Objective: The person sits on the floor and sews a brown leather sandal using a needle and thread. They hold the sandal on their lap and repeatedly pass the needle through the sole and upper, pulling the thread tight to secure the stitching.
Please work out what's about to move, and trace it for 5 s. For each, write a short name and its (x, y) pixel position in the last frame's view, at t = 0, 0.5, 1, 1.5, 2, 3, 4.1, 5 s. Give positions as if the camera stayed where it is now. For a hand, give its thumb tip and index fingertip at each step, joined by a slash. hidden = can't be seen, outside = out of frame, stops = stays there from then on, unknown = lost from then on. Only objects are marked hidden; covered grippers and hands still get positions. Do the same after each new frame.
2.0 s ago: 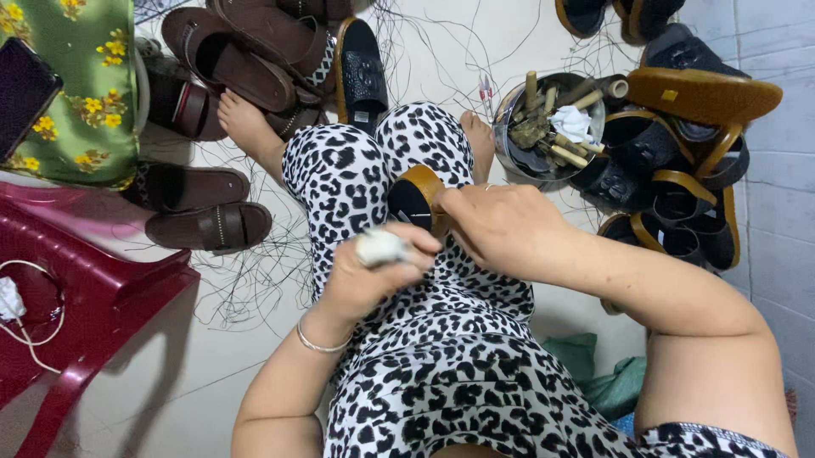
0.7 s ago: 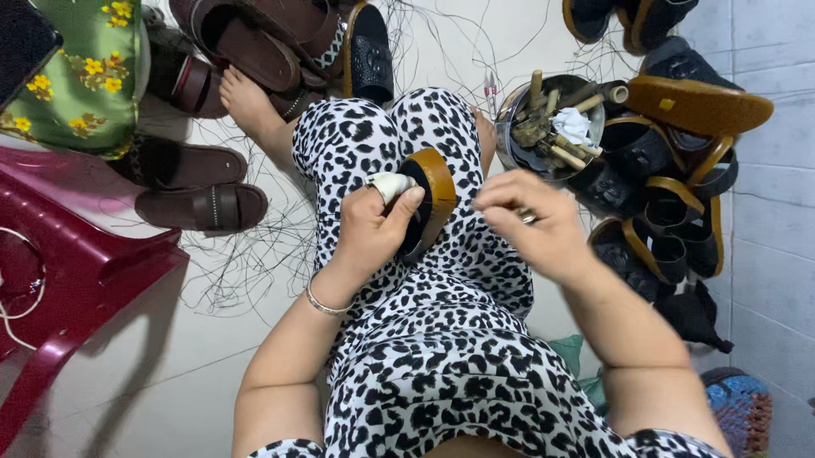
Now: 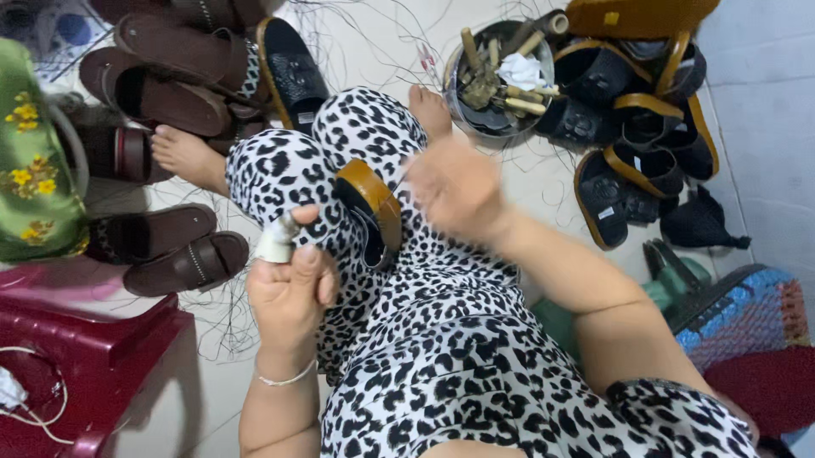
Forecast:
black sandal with tan sole and partly stitched edge: (369, 211) (369, 211) (369, 211) (369, 211) (369, 211) (352, 205) (318, 217) (318, 217)
wooden-handled sewing awl: hidden hidden hidden (445, 121) (418, 188) (382, 196) (436, 233) hidden
black sewing thread: (369, 206) (327, 202) (434, 138) hidden hidden hidden (377, 211) (212, 208)
left hand: (312, 247)/(314, 208) (256, 226)/(297, 215) (163, 205)/(204, 191) (183, 257)/(219, 267) (284, 217)/(256, 179) (339, 222)/(320, 225) (308, 202)/(311, 183) (274, 263)/(295, 255)
right hand: (407, 171)/(404, 172) (399, 217)/(384, 167) (424, 143)/(431, 181) (426, 142)/(412, 78) (432, 209)/(380, 192) (385, 202)/(376, 182) (403, 204)/(428, 230) (467, 66)/(448, 67)

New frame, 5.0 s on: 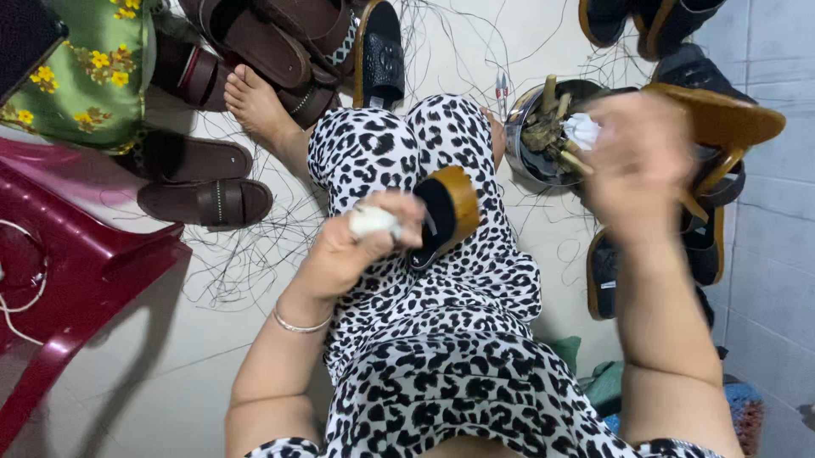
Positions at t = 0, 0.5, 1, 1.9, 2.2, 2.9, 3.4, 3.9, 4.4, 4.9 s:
wooden-handled sewing awl: hidden hidden hidden hidden hidden (721, 168) (731, 197) (742, 229) (676, 238) (633, 214)
black slide sandal with tan sole: (719, 112) (719, 112) (719, 112) (719, 112) (719, 112) (702, 111) (716, 146) (774, 196) hidden hidden
black sewing thread: (337, 167) (245, 133) hidden hidden hidden hidden hidden hidden hidden hidden
left hand: (390, 240)/(413, 239) (215, 128)/(257, 118) (467, 235)/(464, 188) (400, 234)/(391, 233) (416, 235)/(392, 270) (362, 227)/(355, 244) (377, 219)/(371, 234) (364, 214)/(359, 226) (362, 207)/(362, 226) (340, 214)/(335, 205)
right hand: (614, 122)/(592, 115) (519, 202)/(496, 246) (454, 245)/(446, 240) (478, 255)/(467, 222) (605, 147)/(614, 115) (760, 114)/(773, 103) (743, 190)/(733, 197) (806, 224)/(794, 226) (713, 231)/(720, 230) (676, 193)/(668, 195)

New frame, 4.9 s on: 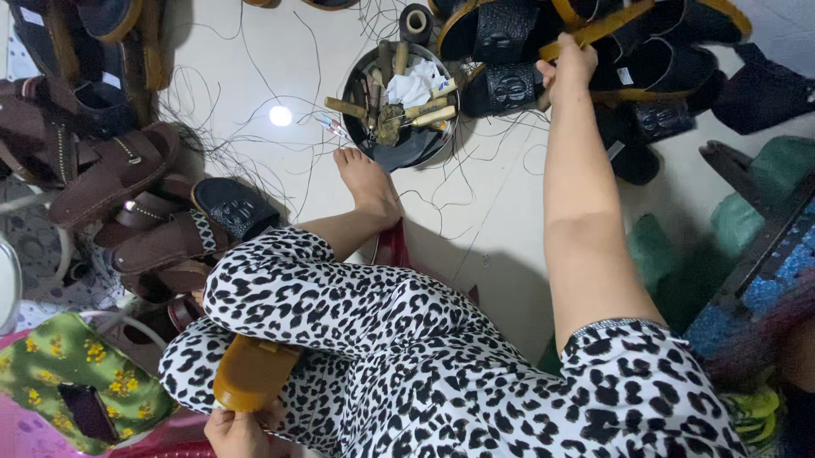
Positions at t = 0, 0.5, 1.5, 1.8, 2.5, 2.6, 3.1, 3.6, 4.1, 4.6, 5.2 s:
wooden-handled sewing awl: (548, 94) (556, 161) (543, 180) (539, 185) (503, 211) (487, 224) (405, 218) (368, 260) (321, 315) (259, 387) (249, 384)
black slide sandal with tan sole: (604, 31) (608, 71) (588, 85) stops
left hand: (249, 391)/(242, 387) (245, 390)/(241, 387) (235, 385)/(257, 397) (239, 383)/(248, 397) (240, 389)/(245, 393) (241, 387)/(247, 392) (228, 411)/(248, 408) (198, 456)/outside (260, 412)/(191, 405) (264, 411)/(197, 387) (277, 392)/(210, 368)
right hand: (563, 36)/(565, 39) (578, 126)/(577, 119) (556, 165)/(563, 152) (552, 145)/(565, 142) (497, 176)/(496, 167) (472, 197)/(472, 185) (382, 201)/(382, 173) (318, 308)/(305, 289) (289, 386)/(261, 385) (272, 397)/(251, 395) (261, 399)/(249, 392)

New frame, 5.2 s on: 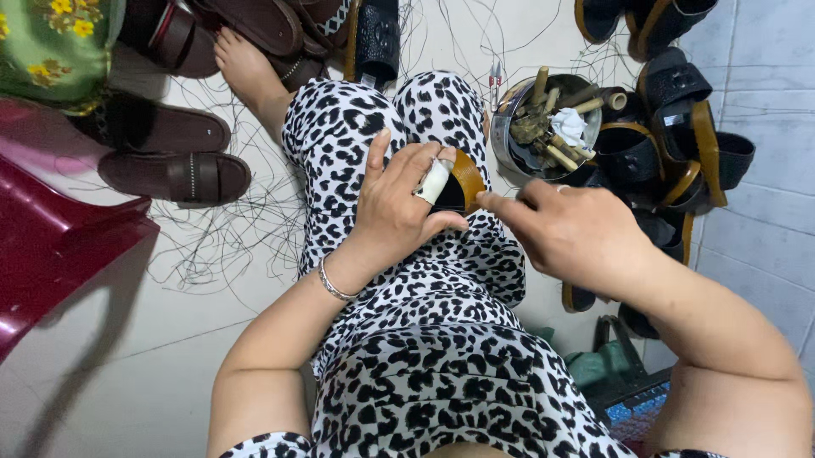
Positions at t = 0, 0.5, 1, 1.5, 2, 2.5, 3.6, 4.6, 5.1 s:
black sandal with tan sole and partly stitched edge: (456, 184) (437, 183) (438, 186) (443, 188) (437, 192) (437, 192) (437, 192) (448, 186) (439, 189)
wooden-handled sewing awl: (522, 200) (477, 210) (473, 214) hidden hidden hidden (579, 165) (477, 203) (479, 208)
black sewing thread: hidden hidden hidden (484, 220) (435, 243) hidden (128, 181) hidden hidden
left hand: (474, 225)/(451, 149) (436, 220)/(417, 214) (445, 222)/(449, 207) (440, 211)/(439, 197) (431, 250)/(434, 212) (387, 247)/(416, 221) (154, 190)/(163, 198) (464, 232)/(436, 159) (434, 235)/(429, 223)
right hand: (513, 220)/(488, 204) (486, 209)/(476, 189) (489, 218)/(471, 199) (512, 220)/(493, 221) (437, 253)/(432, 236) (613, 131)/(601, 122) (569, 181)/(573, 118) (491, 211)/(485, 188) (477, 214)/(465, 187)

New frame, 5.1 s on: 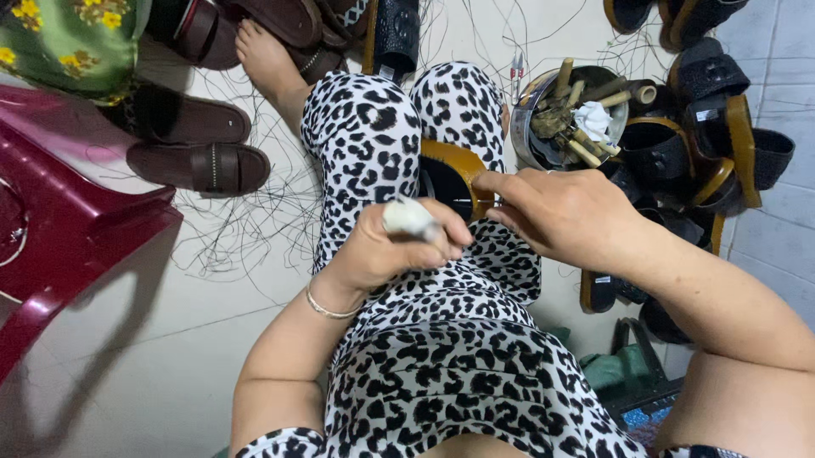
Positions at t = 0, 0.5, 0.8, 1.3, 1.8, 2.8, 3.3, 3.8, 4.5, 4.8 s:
wooden-handled sewing awl: (494, 201) (606, 212) (540, 247) hidden hidden hidden (535, 185) (490, 193) (533, 190) (590, 192)
black sewing thread: hidden (535, 200) (493, 207) (494, 199) (497, 191) (271, 188) hidden hidden hidden (515, 196)
left hand: (447, 228)/(443, 215) (451, 188)/(454, 177) (450, 202)/(453, 174) (416, 214)/(430, 195) (342, 182)/(381, 171) (209, 162)/(214, 177) (467, 220)/(435, 151) (481, 219)/(450, 151) (465, 215)/(470, 193) (441, 187)/(441, 171)
right hand: (491, 208)/(480, 180) (610, 221)/(577, 183) (516, 227)/(510, 250) (586, 129)/(575, 129) (493, 207)/(480, 177) (537, 213)/(505, 160) (542, 212)/(490, 186) (491, 203)/(493, 182) (550, 210)/(505, 183) (564, 212)/(542, 171)

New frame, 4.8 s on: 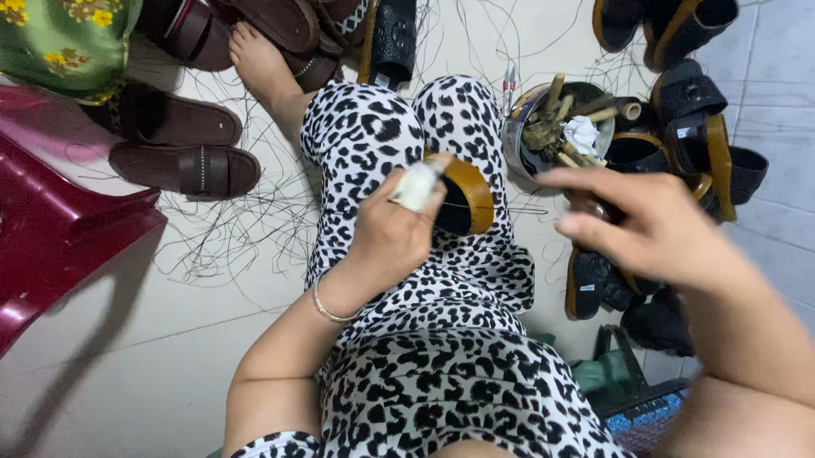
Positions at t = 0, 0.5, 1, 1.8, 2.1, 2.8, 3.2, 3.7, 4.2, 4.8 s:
black sandal with tan sole and partly stitched edge: (460, 196) (457, 189) (457, 189) (457, 189) (457, 189) (434, 145) (443, 153) stops
wooden-handled sewing awl: (590, 206) hidden hidden (529, 199) hidden hidden hidden (537, 235) (542, 243) (494, 232)
black sewing thread: (516, 207) (453, 233) (473, 200) (509, 142) hidden hidden hidden hidden hidden hidden
left hand: (442, 197)/(442, 181) (444, 221)/(452, 183) (417, 243)/(437, 240) (345, 158)/(366, 138) (355, 184)/(368, 206) (461, 247)/(435, 232) (368, 209)/(325, 169) (474, 249)/(464, 168) (489, 246)/(465, 167) (453, 250)/(442, 242)
right hand: (564, 225)/(542, 184) (468, 227)/(452, 221) (621, 105)/(621, 65) (527, 135)/(524, 187) (453, 214)/(449, 176) (475, 224)/(475, 188) (559, 221)/(563, 173) (527, 251)/(503, 230) (557, 257)/(509, 223) (512, 237)/(507, 221)

